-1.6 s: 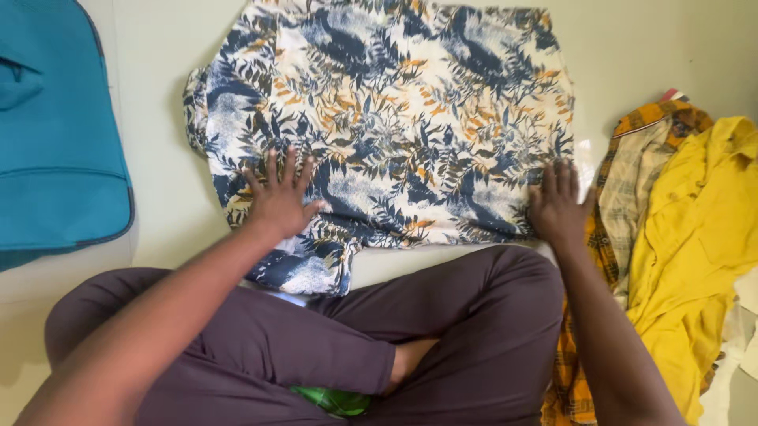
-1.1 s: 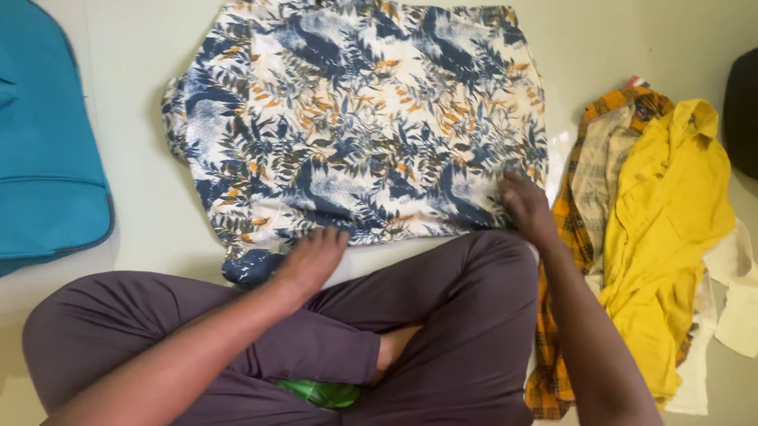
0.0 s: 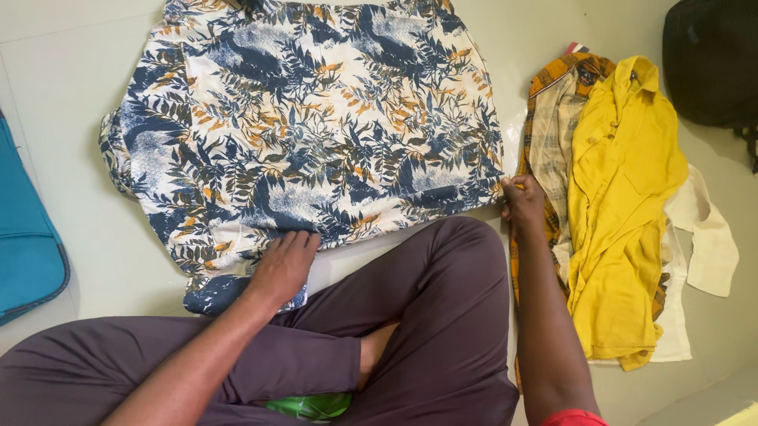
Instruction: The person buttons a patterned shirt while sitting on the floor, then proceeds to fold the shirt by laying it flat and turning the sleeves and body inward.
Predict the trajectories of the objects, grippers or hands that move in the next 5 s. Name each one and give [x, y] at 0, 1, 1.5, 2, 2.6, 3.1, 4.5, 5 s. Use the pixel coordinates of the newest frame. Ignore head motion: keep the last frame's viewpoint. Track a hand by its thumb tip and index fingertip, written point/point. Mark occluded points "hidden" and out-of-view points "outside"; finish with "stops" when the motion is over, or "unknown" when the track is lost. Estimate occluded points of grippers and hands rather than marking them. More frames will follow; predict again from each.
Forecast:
blue and white leaf-patterned shirt: [313, 133] [308, 138] [310, 139] [312, 138] [298, 119] [317, 141] [283, 141] [273, 144]
left hand: [302, 256]/[312, 241] [339, 277]/[336, 229] [319, 182]/[305, 147] [208, 156]/[184, 128] [193, 122]/[170, 93] [313, 211]/[293, 178] [206, 234]/[194, 218] [228, 258]/[188, 251]
right hand: [503, 180]/[508, 184] [471, 177]/[485, 150] [419, 170]/[417, 137] [412, 161]/[409, 127] [402, 129]/[399, 98] [333, 176]/[337, 146] [268, 225]/[265, 226] [287, 181]/[283, 187]

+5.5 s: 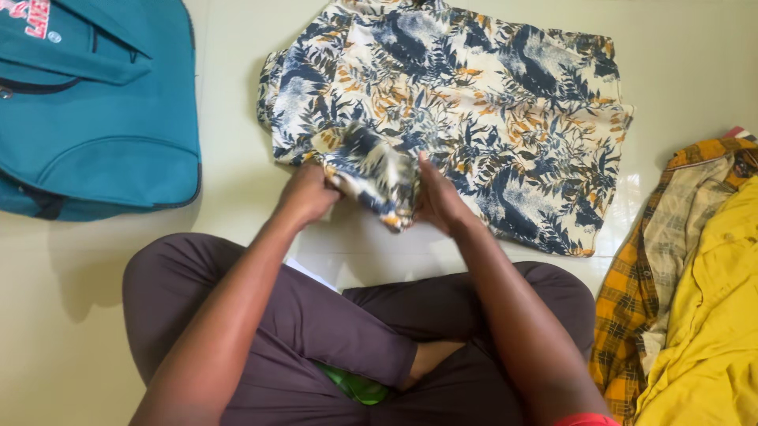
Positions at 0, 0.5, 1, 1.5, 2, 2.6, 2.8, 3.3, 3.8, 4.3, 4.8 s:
blue and white leaf-patterned shirt: [444, 128] [445, 118] [431, 136] [426, 140] [433, 132] [442, 127] stops
left hand: [340, 192]/[340, 179] [313, 205]/[323, 187] [381, 394]/[358, 392] [357, 202]/[347, 166] [338, 220]/[314, 149] [403, 215]/[395, 170] [391, 163]/[373, 128] [383, 162]/[365, 119] [388, 162]/[371, 119] [383, 159]/[367, 118] [389, 151]/[369, 113]
right hand: [426, 158]/[402, 167] [444, 165]/[465, 134] [453, 175]/[470, 137] [473, 176]/[477, 151] [566, 194]/[589, 168] [548, 206]/[572, 179] [543, 180]/[557, 186] [511, 127]/[530, 96] [488, 128]/[500, 95] [563, 158]/[579, 130] [503, 153]/[518, 122]

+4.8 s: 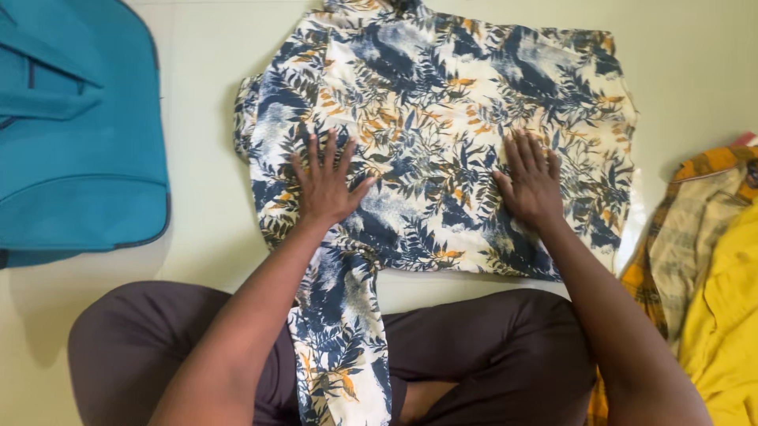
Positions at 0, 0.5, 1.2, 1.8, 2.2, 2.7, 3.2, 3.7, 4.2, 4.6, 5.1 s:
blue and white leaf-patterned shirt: [429, 154] [429, 154] [429, 154] [429, 154] [446, 167] [443, 143] stops
left hand: [374, 175]/[351, 136] [338, 103]/[326, 67] [332, 164]/[323, 124] [391, 250]/[393, 228] [367, 290]/[372, 286] [389, 236]/[385, 225] [383, 194]/[374, 153] [381, 192]/[374, 150] [381, 193]/[374, 152] [380, 193]/[373, 152] [338, 188]/[333, 164]
right hand: [495, 171]/[509, 137] [499, 171]/[512, 134] [498, 172]/[509, 137] [548, 186]/[565, 159] [551, 237]/[561, 205] [551, 234]/[561, 203] [532, 192]/[553, 162] [615, 154]/[645, 134] [627, 124]/[654, 105] [566, 194]/[584, 163] [521, 223]/[529, 215]

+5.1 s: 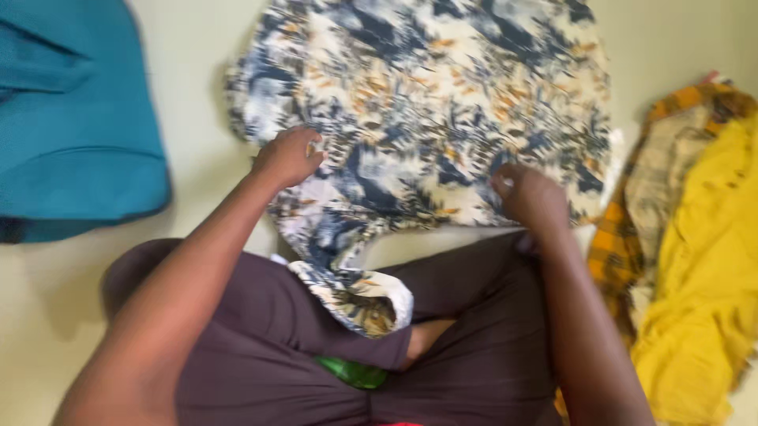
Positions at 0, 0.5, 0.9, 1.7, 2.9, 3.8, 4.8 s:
blue and white leaf-patterned shirt: [424, 118] [440, 132] [430, 127] [422, 130] [431, 116] [438, 107] [460, 95]
left hand: [320, 160]/[315, 139] [315, 206]/[290, 204] [297, 186]/[297, 178] [301, 185]/[315, 176] [291, 166]/[294, 159] [288, 154]/[293, 145] [276, 136]/[276, 127]
right hand: [497, 189]/[505, 183] [444, 240]/[455, 212] [447, 218]/[440, 205] [432, 209]/[428, 189] [509, 205]/[510, 197] [628, 197]/[642, 188] [649, 197]/[655, 198]

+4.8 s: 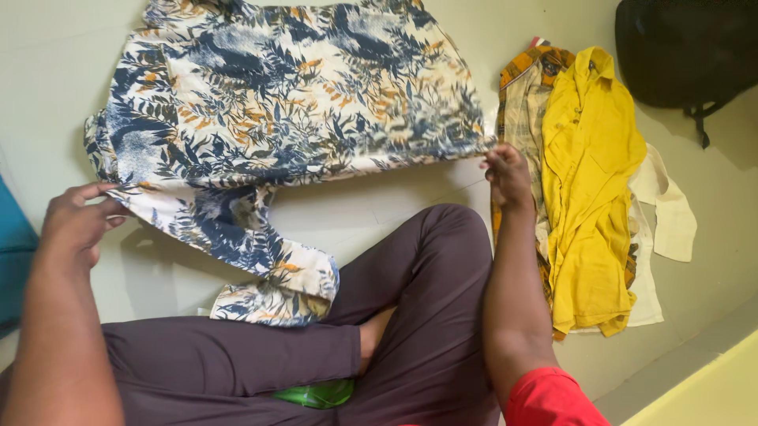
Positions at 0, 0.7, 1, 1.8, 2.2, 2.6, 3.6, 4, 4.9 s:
blue and white leaf-patterned shirt: [290, 109] [281, 111] [277, 123] [282, 142] [263, 116] [254, 53] [267, 104] [259, 115] [247, 116]
left hand: [122, 199]/[120, 189] [57, 164]/[46, 162] [62, 195]/[65, 183] [111, 247]/[117, 236] [23, 121]/[29, 110] [92, 117]/[96, 104] [113, 192]/[118, 182] [113, 168]/[116, 155] [95, 135]/[103, 131]
right hand: [490, 152]/[494, 150] [534, 49]/[549, 44] [522, 127]/[518, 120] [466, 199]/[475, 197] [482, 87]/[490, 84] outside [435, 172]/[438, 169] [289, 248]/[283, 221] [239, 214]/[228, 200]

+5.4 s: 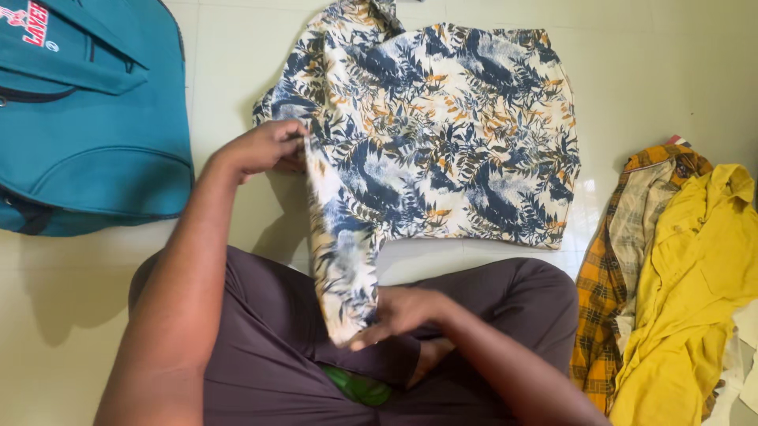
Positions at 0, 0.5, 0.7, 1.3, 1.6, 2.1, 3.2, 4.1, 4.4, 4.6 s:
blue and white leaf-patterned shirt: [426, 136] [420, 144] [424, 144] [423, 144] [432, 142] [429, 144] [419, 118] [418, 112] stops
left hand: [301, 139]/[308, 140] [287, 208]/[297, 200] [289, 207]/[296, 200] [285, 212]/[293, 203] [291, 202]/[293, 195] [278, 205]/[282, 207] [298, 133]/[295, 123] [299, 140]/[289, 119] [293, 131]/[292, 117] [292, 132]/[290, 120]
right hand: [373, 338]/[338, 308] [338, 413]/[338, 391] [348, 407]/[368, 377] [562, 265]/[565, 251] [571, 258]/[574, 252] [574, 259]/[572, 253] [575, 174]/[583, 173] [580, 171]/[584, 177] [589, 164]/[592, 168] [585, 162]/[590, 164]

